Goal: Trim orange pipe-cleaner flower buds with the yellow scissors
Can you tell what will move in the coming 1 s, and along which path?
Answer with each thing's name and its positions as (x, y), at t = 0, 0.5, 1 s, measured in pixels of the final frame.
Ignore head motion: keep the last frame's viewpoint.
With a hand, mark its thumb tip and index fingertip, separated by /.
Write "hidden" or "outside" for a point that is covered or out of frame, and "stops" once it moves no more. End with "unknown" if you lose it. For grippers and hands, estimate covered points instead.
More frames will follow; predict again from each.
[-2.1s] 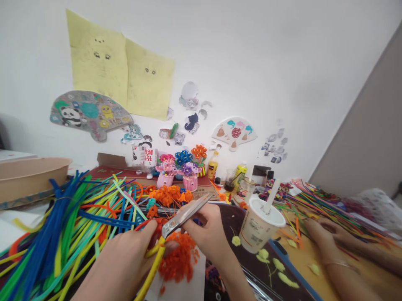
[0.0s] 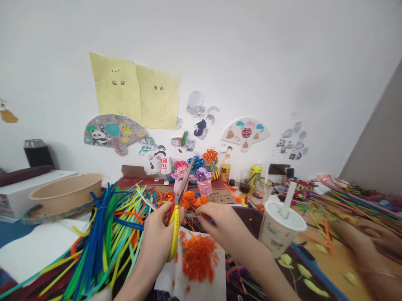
yellow-handled scissors: (177, 206) (181, 212) (173, 217)
left hand: (191, 208)/(183, 222) (196, 214)/(189, 228) (186, 223)/(182, 223)
right hand: (200, 216)/(195, 222) (200, 214)/(196, 220) (213, 211)/(210, 213)

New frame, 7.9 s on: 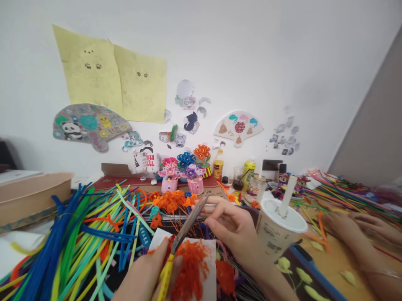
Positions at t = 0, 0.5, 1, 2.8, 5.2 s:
orange pipe-cleaner flower bud on a wire stem: (225, 276) (225, 275) (226, 274) (226, 269) (176, 241)
left hand: (176, 248)/(176, 266) (176, 252)/(176, 256) (178, 252)/(178, 263) (172, 254)/(174, 272) unknown
right hand: (206, 218)/(212, 228) (206, 218)/(212, 228) (206, 217)/(212, 228) (205, 218)/(212, 227) (203, 212)/(204, 216)

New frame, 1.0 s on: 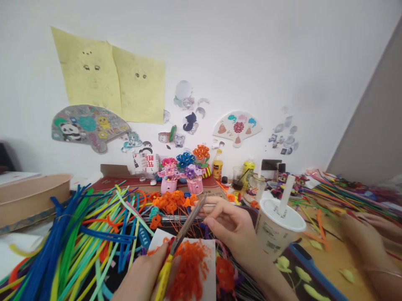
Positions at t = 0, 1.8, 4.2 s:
orange pipe-cleaner flower bud on a wire stem: (224, 274) (225, 270) (175, 242)
left hand: (177, 253)/(177, 264) (171, 255)/(173, 273) unknown
right hand: (204, 218)/(211, 229) (204, 219)/(210, 228) (201, 213)/(203, 217)

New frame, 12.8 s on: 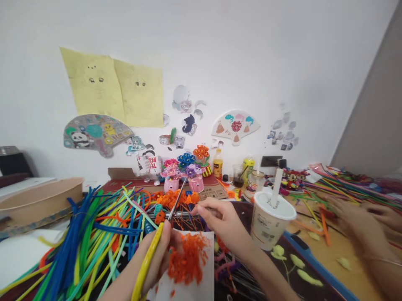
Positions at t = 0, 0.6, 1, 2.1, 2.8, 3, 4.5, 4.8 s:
yellow-handled scissors: (167, 222) (174, 211) (165, 211) (134, 209) (145, 209) (160, 216) (172, 225) (173, 225)
orange pipe-cleaner flower bud on a wire stem: hidden hidden hidden (202, 201) (212, 195) (213, 192) (223, 189) (222, 189)
left hand: (175, 218)/(180, 250) (189, 214)/(185, 228) unknown
right hand: (197, 207)/(191, 217) (190, 220)/(191, 239) (194, 211)/(190, 223) (200, 227)/(198, 192) (202, 199)/(204, 193) (204, 197)/(208, 191) (218, 195)/(219, 186) (217, 192)/(219, 188)

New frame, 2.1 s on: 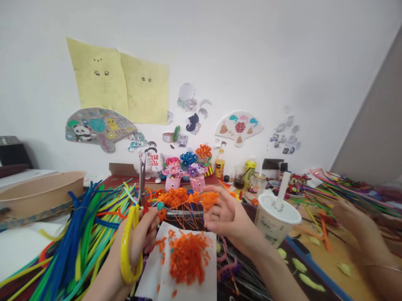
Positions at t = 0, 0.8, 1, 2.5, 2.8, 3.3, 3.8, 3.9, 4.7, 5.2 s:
yellow-handled scissors: (140, 205) (150, 206) (164, 214) (175, 223) (176, 223) (165, 216) (151, 210) (151, 215) (172, 230) (170, 226)
orange pipe-cleaner flower bud on a wire stem: (209, 200) (218, 195) (219, 192) (230, 190) (230, 189) (228, 196) (229, 201) (226, 203) (232, 207) (230, 207)
left hand: (165, 203)/(153, 228) (164, 208)/(157, 219) (170, 220)/(158, 227) (175, 232)/(170, 236) (174, 233)/(172, 230) (167, 224)/(161, 222) (160, 220)/(158, 216) (158, 222)/(149, 223) (171, 241)/(165, 248) unknown
right hand: (208, 227)/(205, 191) (208, 198)/(210, 192) (211, 197)/(214, 190) (226, 195)/(227, 186) (225, 192)/(227, 188) (224, 191)/(226, 196) (221, 189)/(225, 198) (218, 191)/(222, 200) (225, 194)/(228, 203) (222, 194)/(227, 202)

